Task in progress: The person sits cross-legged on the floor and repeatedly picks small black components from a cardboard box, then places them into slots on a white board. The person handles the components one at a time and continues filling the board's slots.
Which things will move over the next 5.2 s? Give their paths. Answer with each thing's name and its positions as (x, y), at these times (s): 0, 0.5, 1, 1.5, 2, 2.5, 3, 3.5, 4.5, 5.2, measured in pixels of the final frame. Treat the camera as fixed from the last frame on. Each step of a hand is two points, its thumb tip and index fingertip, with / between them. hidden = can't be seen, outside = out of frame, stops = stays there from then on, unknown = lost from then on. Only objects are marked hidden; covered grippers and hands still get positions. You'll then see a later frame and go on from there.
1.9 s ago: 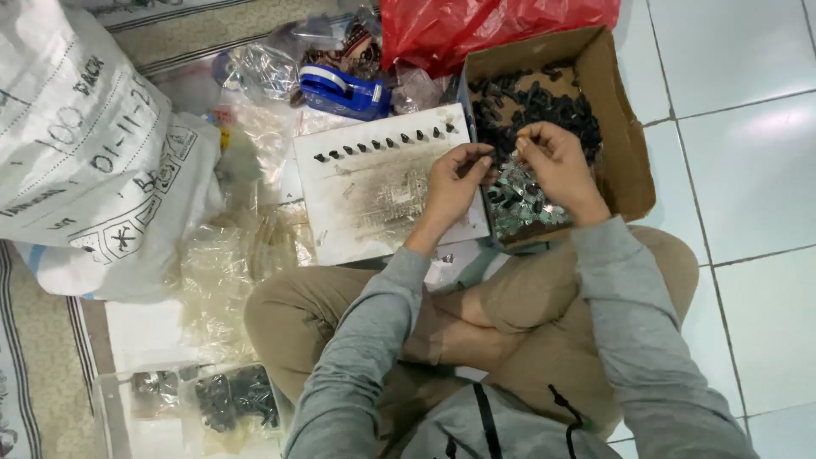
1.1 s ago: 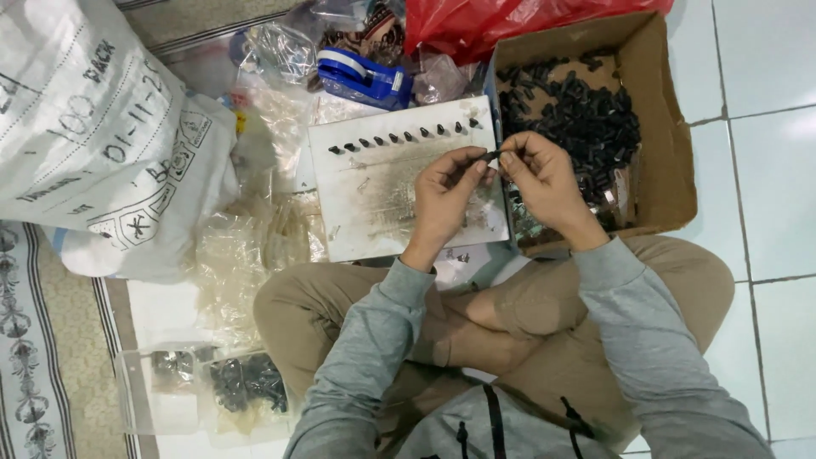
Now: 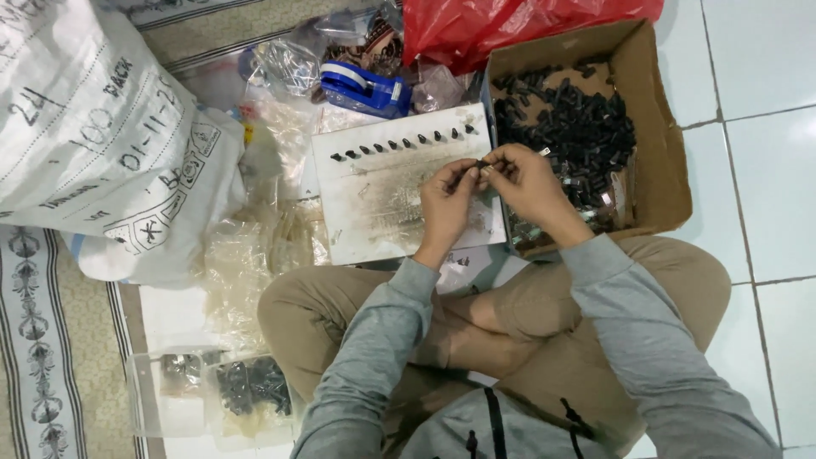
small black component: (482, 164) (478, 148) (475, 149) (476, 139) stops
left hand: (473, 170)/(475, 159) (469, 173)/(464, 152) (470, 173)/(465, 152) (509, 185)/(514, 171) (564, 157)/(576, 136) (562, 149)/(562, 145) (573, 146)/(573, 139) (579, 146)/(574, 143) (469, 176)/(474, 165) (474, 180)/(481, 172)
right hand: (487, 172)/(487, 163) (481, 155)/(481, 148) (478, 158)/(481, 147) (565, 138)/(575, 124) (590, 150)/(587, 146) (584, 139)/(583, 149) (599, 138)/(592, 150) (606, 127)/(597, 135) (496, 162)/(488, 164) (490, 176)/(485, 179)

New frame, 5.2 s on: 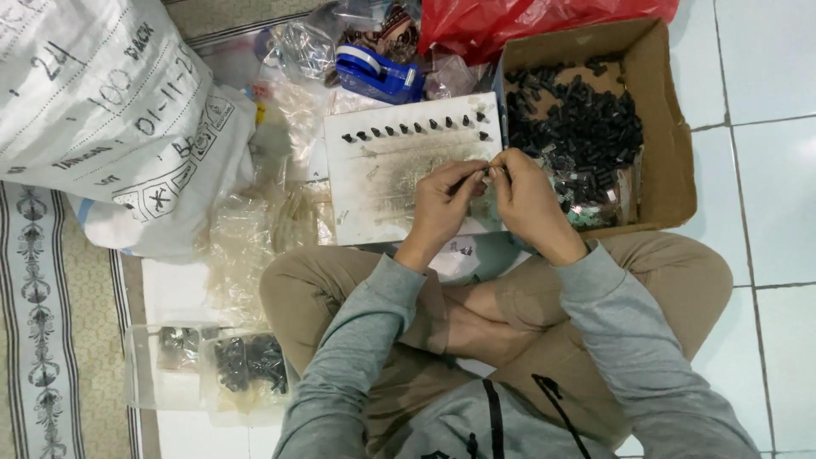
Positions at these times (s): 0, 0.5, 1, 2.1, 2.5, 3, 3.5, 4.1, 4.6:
small black component: (488, 168) (481, 160) (478, 130) (472, 134) stops
left hand: (480, 170)/(488, 162) (470, 164)/(475, 153) (458, 169)/(448, 140) (470, 166)/(463, 135) (487, 171)/(489, 146) (566, 140)/(574, 132) (572, 134)/(578, 135) (568, 136)/(571, 138) (574, 137)/(577, 128)
right hand: (496, 167)/(491, 170) (499, 159)/(491, 151) (476, 131)/(478, 127) (468, 140)/(472, 130) (497, 116)/(501, 111) (586, 141)/(583, 131) (594, 136)/(586, 141) (587, 137)/(582, 138) (589, 105)/(590, 100)

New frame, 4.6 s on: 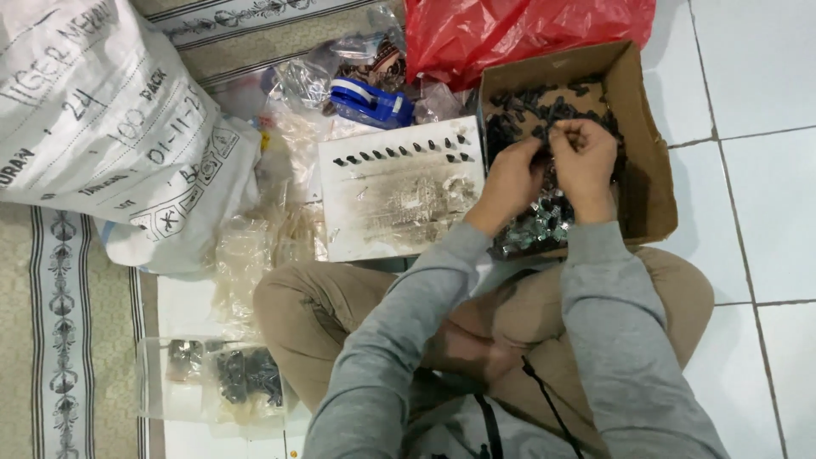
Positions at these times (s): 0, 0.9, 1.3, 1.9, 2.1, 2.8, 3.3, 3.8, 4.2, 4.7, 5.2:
left hand: (542, 162)/(545, 153) (419, 179)/(421, 168) (417, 175)/(419, 167) (417, 175)/(420, 166) (422, 178)/(425, 170) (415, 175)/(416, 163) (419, 187)/(418, 164) (421, 187)/(420, 162) (419, 181)/(417, 181) (510, 195)/(509, 194) (564, 152)/(553, 143)
right hand: (558, 132)/(559, 126) (441, 169)/(443, 164) (440, 169)/(441, 163) (432, 178)/(431, 171) (433, 178)/(432, 171) (433, 168)/(430, 161) (434, 164)/(437, 162) (433, 165)/(435, 158) (426, 161)/(426, 154) (567, 157)/(567, 143) (577, 164)/(573, 154)

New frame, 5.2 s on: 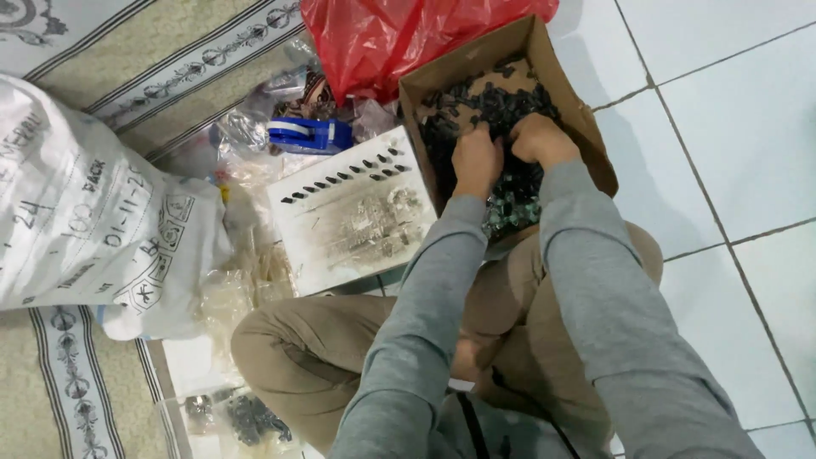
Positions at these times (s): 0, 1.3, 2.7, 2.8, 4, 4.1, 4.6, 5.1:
small black component: hidden hidden (378, 204) (379, 206) (364, 182) (366, 181) (362, 181) (362, 174)
left hand: (498, 141)/(487, 135) (472, 157)/(472, 149) (354, 210)/(357, 201) (353, 210)/(357, 202) (345, 221)/(339, 198) (345, 220)/(339, 196) (344, 215)/(340, 190) (343, 213)/(338, 200)
right hand: (517, 149)/(514, 138) (487, 126)/(489, 123) (372, 203)/(369, 205) (376, 205)/(373, 207) (352, 186)/(351, 185) (355, 186)/(354, 182) (360, 187)/(357, 181) (366, 178)/(366, 168)

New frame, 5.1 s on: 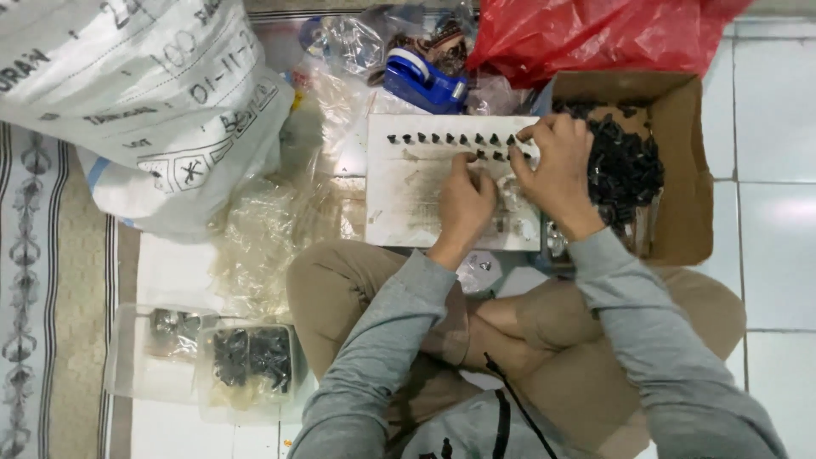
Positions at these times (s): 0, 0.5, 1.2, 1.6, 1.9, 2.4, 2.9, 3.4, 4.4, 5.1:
small black component: hidden hidden hidden hidden hidden (598, 185) (492, 258) (498, 203) (504, 157) (500, 177)
left hand: (486, 175)/(477, 161) (588, 206)/(577, 212) (586, 155)/(593, 154) (589, 163)/(599, 153) (593, 172)/(598, 165) (619, 198)/(614, 187) (509, 293)/(506, 275) (506, 232)/(506, 219) (496, 162)/(499, 153) (498, 177)/(503, 168)
right hand: (514, 151)/(523, 141) (624, 198)/(630, 192) (617, 163)/(610, 167) (625, 164)/(616, 175) (627, 166)/(618, 179) (643, 158)/(632, 166) (605, 201)/(598, 193) (563, 231)/(555, 225) (522, 151)/(515, 157) (512, 174)/(506, 180)

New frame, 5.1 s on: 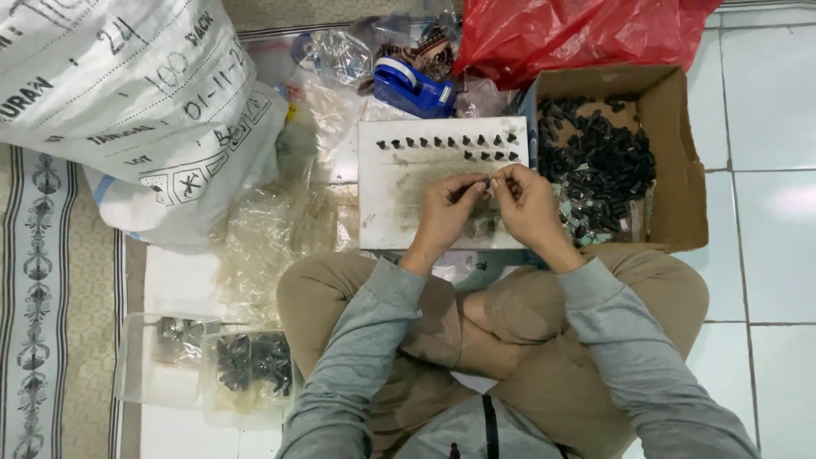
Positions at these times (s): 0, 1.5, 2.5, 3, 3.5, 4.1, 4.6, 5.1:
small black component: (488, 182) (451, 150) stops
left hand: (483, 183)/(488, 175) (439, 179)/(441, 155) (552, 199)/(563, 186) (575, 173)/(580, 171) (581, 176)/(581, 177) (603, 161)/(599, 156) (589, 158)/(588, 160) (557, 170)/(554, 167)
right hand: (497, 180)/(492, 185) (447, 156)/(452, 151) (627, 175)/(632, 178) (603, 163)/(605, 165) (604, 161)/(603, 171) (614, 154)/(612, 160) (612, 159)/(609, 156) (602, 148)/(605, 138)

